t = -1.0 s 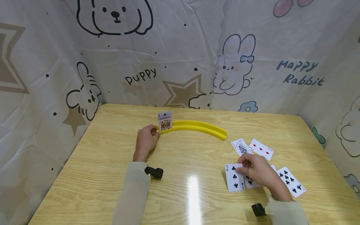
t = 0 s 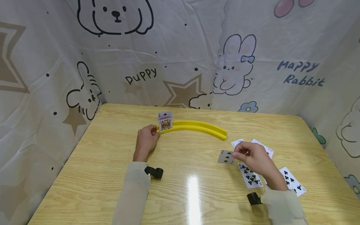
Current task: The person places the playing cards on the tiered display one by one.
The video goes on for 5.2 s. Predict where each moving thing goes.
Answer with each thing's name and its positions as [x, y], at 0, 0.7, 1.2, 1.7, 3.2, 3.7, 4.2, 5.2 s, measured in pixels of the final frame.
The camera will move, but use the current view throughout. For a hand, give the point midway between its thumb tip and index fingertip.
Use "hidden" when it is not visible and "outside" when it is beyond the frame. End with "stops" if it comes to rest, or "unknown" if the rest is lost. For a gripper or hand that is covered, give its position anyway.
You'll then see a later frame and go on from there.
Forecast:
three of clubs playing card: [227, 157] [217, 147] [213, 141] [206, 136] [189, 122] [185, 118] stops
right hand: [231, 153] [223, 144] [218, 138] [211, 133] [194, 118] [190, 114] [187, 113] [186, 114]

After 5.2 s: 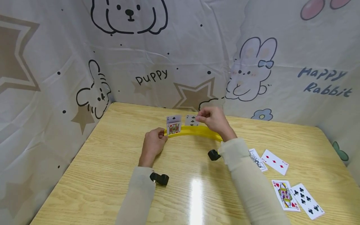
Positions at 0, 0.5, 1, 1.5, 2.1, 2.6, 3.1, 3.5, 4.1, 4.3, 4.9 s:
joker playing card: [257, 161] [257, 161] [257, 161] [257, 161] [257, 161] [257, 161] [257, 161] [257, 161] [257, 161] [257, 161] [267, 168]
right hand: [196, 118] [199, 117] [207, 120] [218, 126] [228, 134] [236, 139] [244, 141] [249, 144] [250, 148] [249, 150] [250, 152]

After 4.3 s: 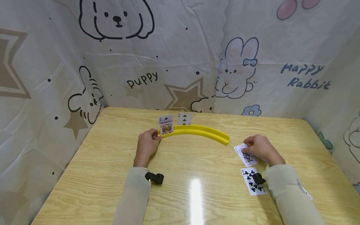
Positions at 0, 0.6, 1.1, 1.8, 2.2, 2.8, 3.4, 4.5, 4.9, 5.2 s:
joker playing card: [246, 155] [246, 156] [246, 158] [242, 153] [242, 153] [236, 146] [228, 142] [213, 134] [207, 131] [204, 130]
right hand: [240, 145] [241, 148] [241, 148] [241, 143] [241, 142] [240, 137] [234, 132] [220, 127] [214, 125] [211, 124]

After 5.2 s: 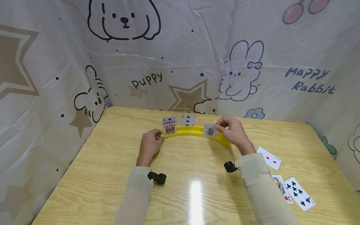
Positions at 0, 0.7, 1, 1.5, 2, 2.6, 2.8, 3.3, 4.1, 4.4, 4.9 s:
joker playing card: [210, 131] [203, 129] [199, 128] [194, 127] [190, 127] [188, 127] stops
right hand: [215, 126] [207, 124] [204, 124] [199, 123] [195, 123] [193, 124] [192, 124] [191, 125] [195, 123] [198, 123] [207, 129]

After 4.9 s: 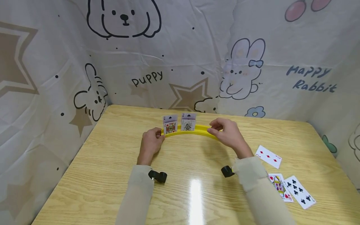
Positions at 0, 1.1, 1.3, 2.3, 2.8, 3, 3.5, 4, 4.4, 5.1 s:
ten of clubs playing card: [258, 180] [258, 180] [258, 180] [258, 180] [258, 180] [258, 180] [258, 180] [262, 184] stops
right hand: [208, 128] [224, 140] [226, 142] [241, 156] [247, 162] [250, 164] [253, 168] stops

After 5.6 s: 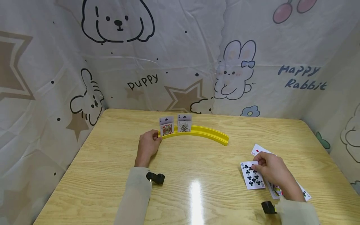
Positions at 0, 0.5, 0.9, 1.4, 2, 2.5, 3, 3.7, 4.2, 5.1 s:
ten of clubs playing card: [253, 175] [250, 167] [245, 159] [242, 153] [235, 144] [228, 136] [223, 130] [218, 126] [215, 125] [209, 121]
right hand: [250, 163] [249, 157] [247, 151] [245, 146] [239, 138] [233, 132] [228, 126] [224, 122] [220, 121] [213, 118]

